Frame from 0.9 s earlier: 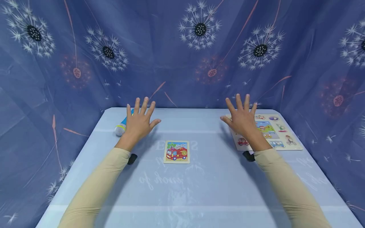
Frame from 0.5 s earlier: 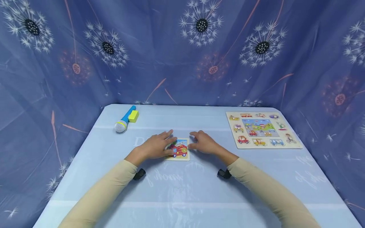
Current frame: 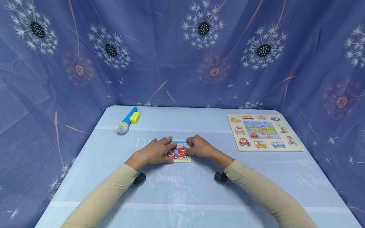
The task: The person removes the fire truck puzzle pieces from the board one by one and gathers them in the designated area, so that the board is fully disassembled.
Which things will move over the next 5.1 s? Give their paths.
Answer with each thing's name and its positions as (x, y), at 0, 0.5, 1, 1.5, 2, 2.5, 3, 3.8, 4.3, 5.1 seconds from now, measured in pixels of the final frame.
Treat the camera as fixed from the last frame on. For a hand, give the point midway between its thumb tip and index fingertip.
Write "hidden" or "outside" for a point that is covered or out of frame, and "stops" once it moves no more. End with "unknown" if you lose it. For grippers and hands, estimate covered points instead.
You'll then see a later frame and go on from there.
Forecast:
blue and white corner puzzle piece with red tab: (184, 144) (184, 144) (184, 144) (184, 144) (184, 144) (184, 144) (184, 144) (185, 145) (184, 144) (200, 143)
right hand: (186, 147) (185, 148) (185, 148) (186, 147) (184, 147) (186, 148) (185, 147) (185, 147) (184, 146) (200, 144)

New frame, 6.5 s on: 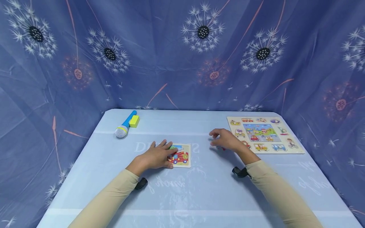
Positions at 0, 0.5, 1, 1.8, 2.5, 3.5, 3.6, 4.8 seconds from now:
blue and green edge puzzle piece: (179, 148) (179, 148) (178, 148) (179, 147) (211, 144) stops
left hand: (176, 159) (175, 162) (175, 168) (175, 168) (175, 169) (175, 169) (175, 168) (171, 169)
right hand: (210, 140) (180, 150) (178, 151) (178, 150) (213, 145) (184, 147) (178, 148) (170, 149)

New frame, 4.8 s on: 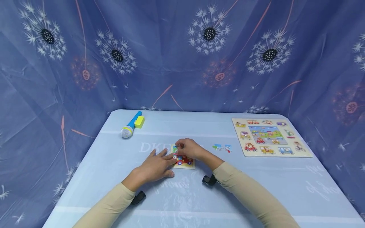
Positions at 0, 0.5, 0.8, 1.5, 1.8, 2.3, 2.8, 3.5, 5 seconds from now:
green tree corner puzzle piece: (175, 149) (175, 150) (175, 150) (176, 149) (176, 149) (177, 151) (177, 151) (206, 143) (206, 145)
right hand: (175, 150) (175, 151) (176, 151) (176, 151) (175, 152) (176, 154) (178, 153) (207, 144) (190, 160)

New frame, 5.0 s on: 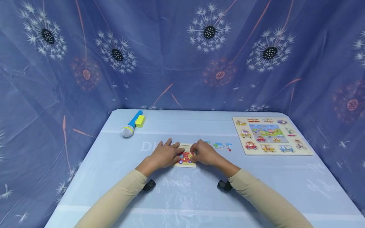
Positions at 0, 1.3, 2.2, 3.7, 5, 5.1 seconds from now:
red puzzle piece with yellow hose reel: (190, 156) (190, 155) (229, 156) stops
right hand: (191, 158) (191, 157) (231, 158) (183, 155) stops

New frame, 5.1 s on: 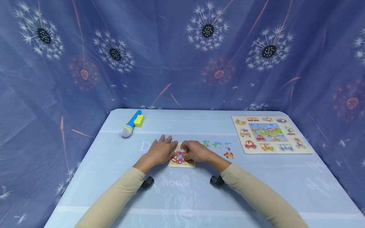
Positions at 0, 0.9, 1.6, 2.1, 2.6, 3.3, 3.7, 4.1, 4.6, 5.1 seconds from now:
red puzzle piece with blue window: (181, 155) (219, 150) (219, 155) stops
red and white windshield puzzle piece: (175, 155) (175, 155) (175, 155) (175, 155) (175, 155) (177, 154) (176, 154) (176, 155) (199, 150) (207, 154)
left hand: (176, 149) (178, 156) (178, 158) (178, 158) (177, 158) (173, 155) (173, 155) (174, 155) stops
right hand: (182, 155) (219, 150) (219, 156) (219, 156) (196, 147) (178, 157) (177, 156) (177, 157) (200, 153) (209, 157)

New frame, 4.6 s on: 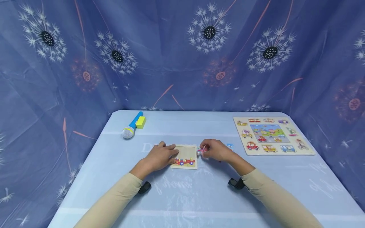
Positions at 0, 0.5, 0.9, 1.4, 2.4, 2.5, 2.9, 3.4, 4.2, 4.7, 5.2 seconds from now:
red and white windshield puzzle piece: (201, 151) (209, 155) (207, 156) hidden hidden hidden hidden (208, 157) (208, 157) (208, 157) hidden
corner puzzle piece with rear wheel: (191, 163) (191, 163) (191, 163) (191, 163) (192, 162) (192, 162) (192, 161) (223, 163) (235, 166) stops
right hand: (202, 154) (211, 158) (209, 157) (200, 153) (191, 165) (191, 165) (192, 165) (222, 166) (236, 169) (235, 166) (197, 164)

